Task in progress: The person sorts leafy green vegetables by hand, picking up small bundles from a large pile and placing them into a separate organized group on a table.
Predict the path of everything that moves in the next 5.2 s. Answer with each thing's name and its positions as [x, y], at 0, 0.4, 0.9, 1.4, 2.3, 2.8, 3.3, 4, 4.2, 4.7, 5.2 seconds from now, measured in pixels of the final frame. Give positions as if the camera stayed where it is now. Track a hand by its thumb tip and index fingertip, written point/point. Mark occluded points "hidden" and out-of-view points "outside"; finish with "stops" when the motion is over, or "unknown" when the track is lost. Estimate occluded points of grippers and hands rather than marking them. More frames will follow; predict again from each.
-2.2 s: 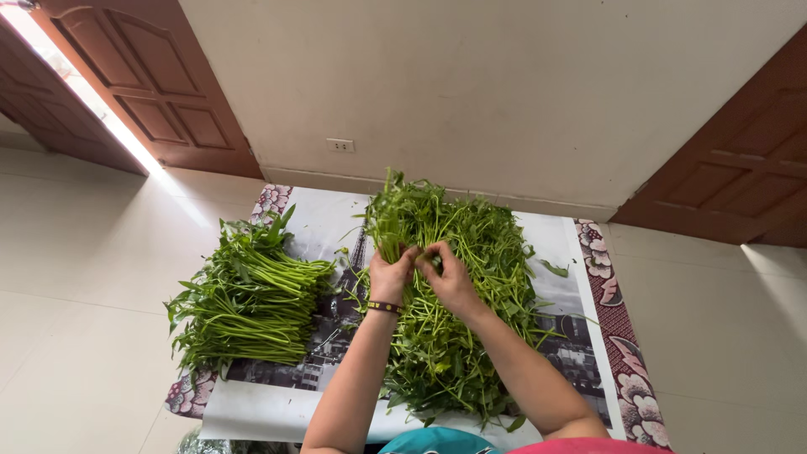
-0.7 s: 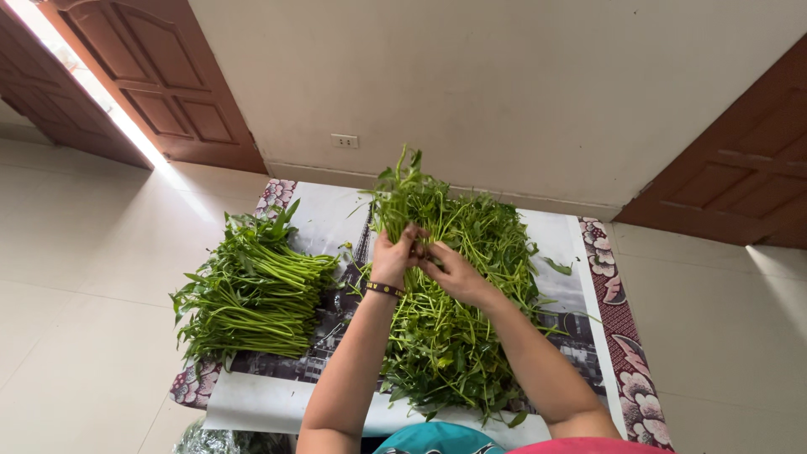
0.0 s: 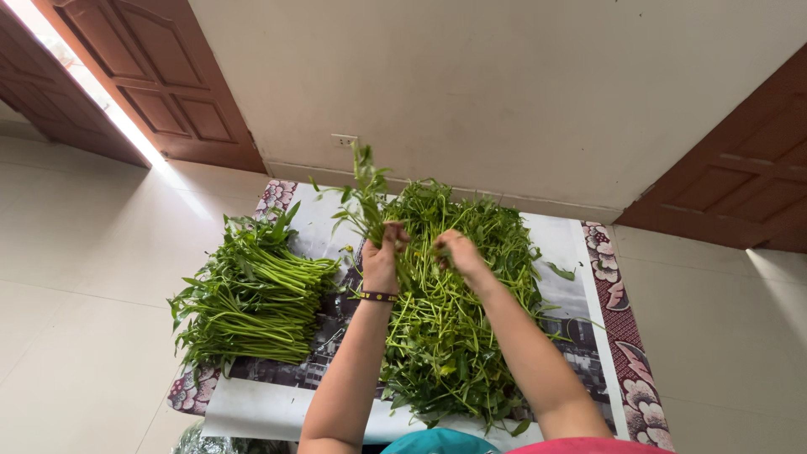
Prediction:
bunch of leafy green stems: [372, 214] [354, 230] [401, 229] [385, 226] [346, 236] [353, 240] [380, 223] [378, 224] [390, 227] [392, 218] [347, 228]
left hand: [390, 226]/[400, 224] [377, 239]/[382, 239] [424, 246]/[421, 239] [407, 238]/[408, 238] [368, 243]/[367, 242] [376, 244]/[382, 244] [403, 238]/[402, 232] [400, 245]/[402, 240] [410, 250]/[411, 247] [412, 243]/[413, 241] [374, 233]/[378, 234]
right hand: [446, 238]/[438, 248] [423, 265]/[429, 267] [436, 302]/[443, 299] [429, 276]/[428, 277] [453, 229]/[451, 227] [434, 225]/[436, 232] [411, 253]/[415, 250] [426, 255]/[426, 255] [423, 242]/[423, 242] [420, 266]/[419, 264] [443, 271]/[442, 281]

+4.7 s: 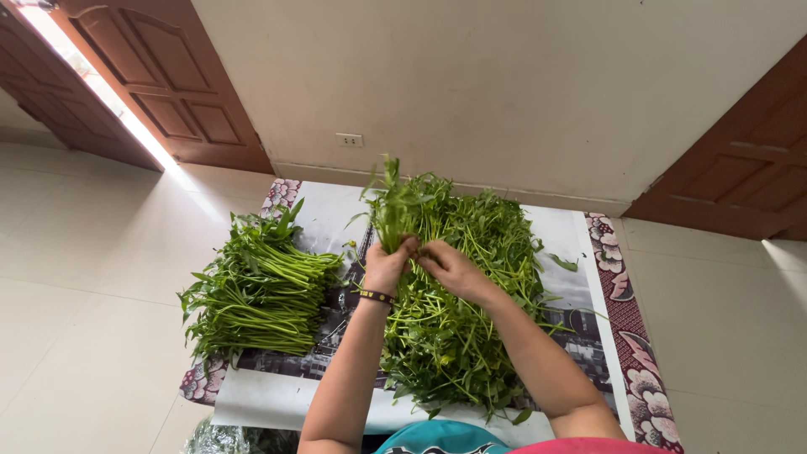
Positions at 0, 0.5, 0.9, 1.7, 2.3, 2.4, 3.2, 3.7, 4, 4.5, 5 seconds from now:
bunch of leafy green stems: [392, 217] [349, 227] [364, 226] [312, 256] [290, 269] [295, 268] [250, 276] hidden hidden hidden hidden
left hand: [413, 241]/[414, 238] [375, 232]/[379, 232] [390, 233]/[392, 232] [331, 245]/[340, 246] [305, 262]/[305, 259] [316, 263]/[315, 259] [282, 288]/[257, 293] [277, 291]/[258, 271] [279, 293]/[258, 271] [273, 297]/[255, 278] [236, 296]/[221, 294]
right hand: [420, 263]/[420, 262] [445, 268]/[444, 279] [465, 277]/[458, 274] [444, 239]/[423, 236] [383, 248]/[362, 253] [373, 252]/[353, 256] [287, 300]/[281, 279] [296, 310]/[288, 286] [301, 284]/[296, 257] [301, 289]/[289, 266] [299, 326]/[277, 309]

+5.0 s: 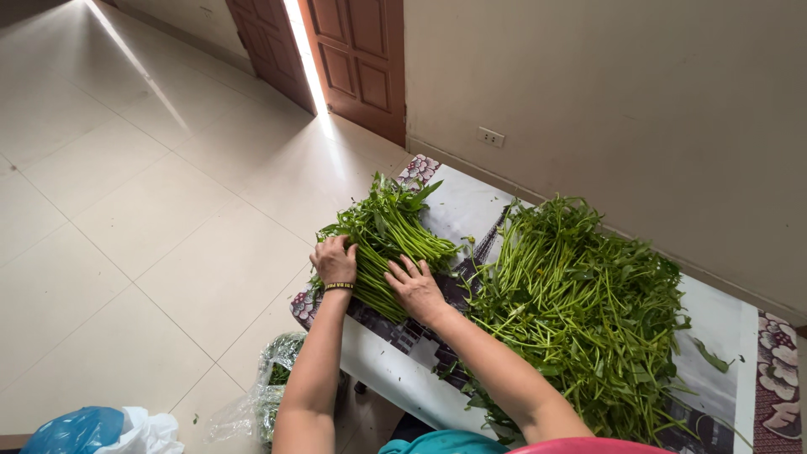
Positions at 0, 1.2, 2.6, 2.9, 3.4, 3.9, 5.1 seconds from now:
left hand: [355, 246]/[345, 239] [344, 237]/[340, 236] [505, 252]/[498, 245] [538, 258]/[525, 256] [609, 349]/[604, 303] [590, 329]/[596, 325] [592, 271]/[587, 270]
right hand: [399, 295]/[387, 272] [405, 295]/[390, 275] [526, 278]/[537, 275] [533, 265]/[539, 263] [614, 301]/[603, 298] [611, 306]/[615, 310] [611, 306]/[612, 311]

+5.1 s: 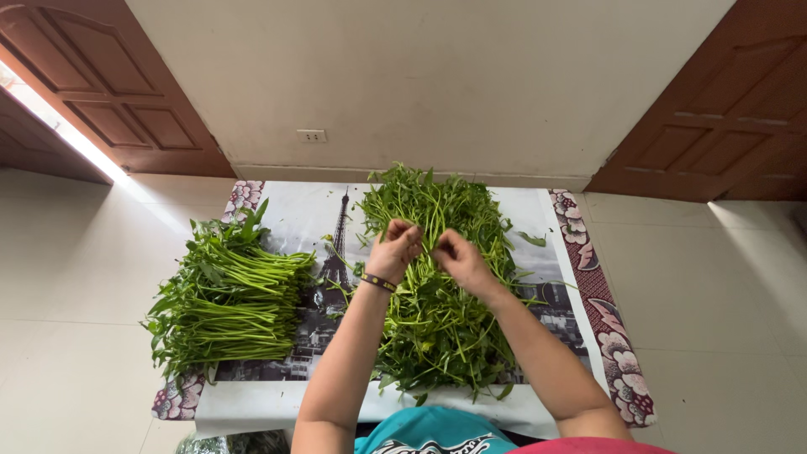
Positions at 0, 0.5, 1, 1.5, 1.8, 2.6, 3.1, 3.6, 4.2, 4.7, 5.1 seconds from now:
bunch of leafy green stems: [401, 217] [389, 209] [380, 224] [379, 229] [383, 228] [407, 222] [425, 225] [416, 233] [426, 216] [416, 208] [381, 187]
left hand: [414, 227]/[411, 228] [403, 213]/[400, 211] [392, 232]/[392, 232] [377, 234]/[392, 234] [383, 233]/[396, 232] [414, 234]/[417, 230] [433, 244]/[433, 239] [415, 224]/[421, 226] [432, 232]/[437, 238] [412, 215]/[419, 221] [380, 193]/[385, 197]
right hand: [436, 248]/[440, 252] [433, 257]/[439, 262] [478, 237]/[473, 246] [430, 240]/[443, 243] [448, 235]/[455, 236] [435, 280]/[445, 273] [438, 231]/[440, 225] [433, 269]/[439, 266] [449, 202]/[445, 191] [463, 226]/[456, 224] [435, 250]/[433, 256]

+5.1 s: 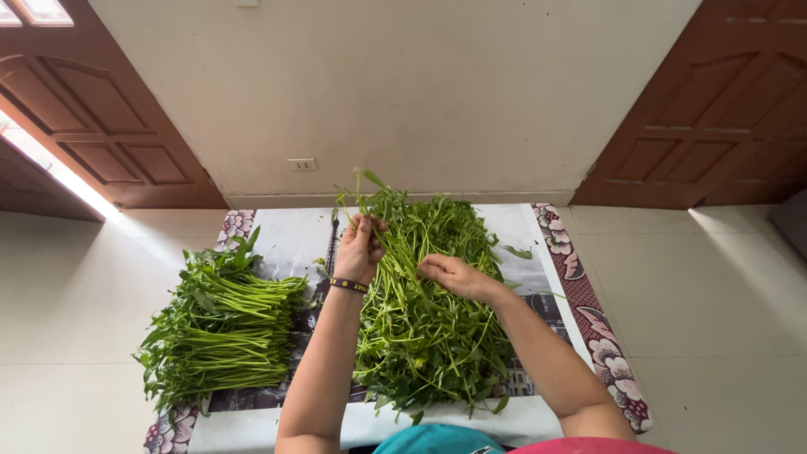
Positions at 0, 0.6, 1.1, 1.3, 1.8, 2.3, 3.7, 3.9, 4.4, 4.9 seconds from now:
bunch of leafy green stems: [366, 211] [353, 213] [327, 216] [326, 223] [312, 241] [370, 232] [404, 251] [405, 252] [401, 236] [368, 219]
left hand: [365, 217]/[369, 220] [360, 219]/[366, 221] [331, 217]/[339, 218] [334, 230]/[341, 230] [319, 232]/[322, 238] [378, 231]/[386, 235] [414, 268]/[411, 260] [415, 262]/[419, 257] [413, 245]/[414, 244] [380, 224]/[381, 226]
right hand: [420, 269]/[420, 275] [449, 238]/[433, 242] [414, 268]/[415, 282] [433, 233]/[428, 241] [433, 269]/[433, 278] [462, 278]/[457, 275] [432, 256]/[433, 262] [434, 246]/[433, 251] [423, 243]/[430, 234] [429, 250]/[425, 234]

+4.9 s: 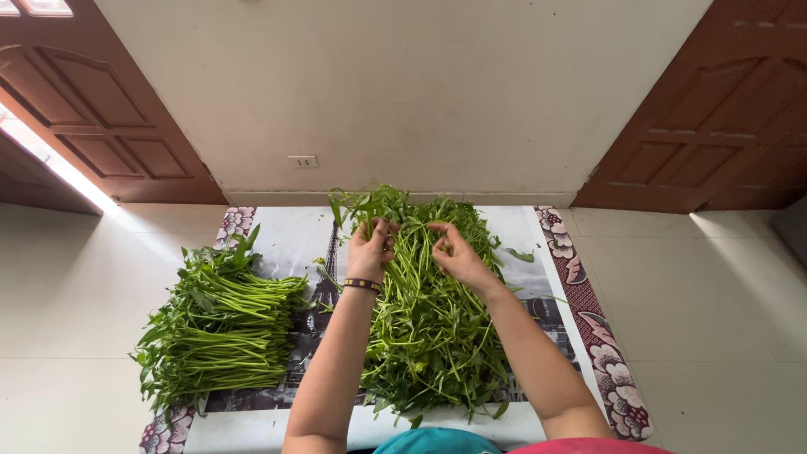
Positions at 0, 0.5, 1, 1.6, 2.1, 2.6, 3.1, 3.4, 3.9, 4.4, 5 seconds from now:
bunch of leafy green stems: [369, 216] [355, 217] [343, 230] [388, 230] [383, 229] [379, 229] [355, 220] [348, 215] [323, 228] [344, 233] [336, 225]
left hand: [382, 221]/[383, 223] [357, 222]/[365, 220] [356, 230]/[364, 229] [404, 240]/[401, 233] [401, 240]/[403, 240] [397, 238]/[395, 232] [373, 226]/[371, 225] [364, 218]/[363, 217] [337, 227]/[341, 228] [363, 238]/[368, 235] [355, 224]/[347, 217]
right hand: [432, 249]/[427, 233] [414, 270]/[411, 283] [444, 217]/[441, 222] [429, 226]/[427, 222] [413, 242]/[413, 236] [400, 253]/[395, 250] [402, 251]/[403, 250] [401, 255]/[400, 259] [401, 240]/[396, 236] [399, 247]/[406, 246] [400, 274]/[403, 281]

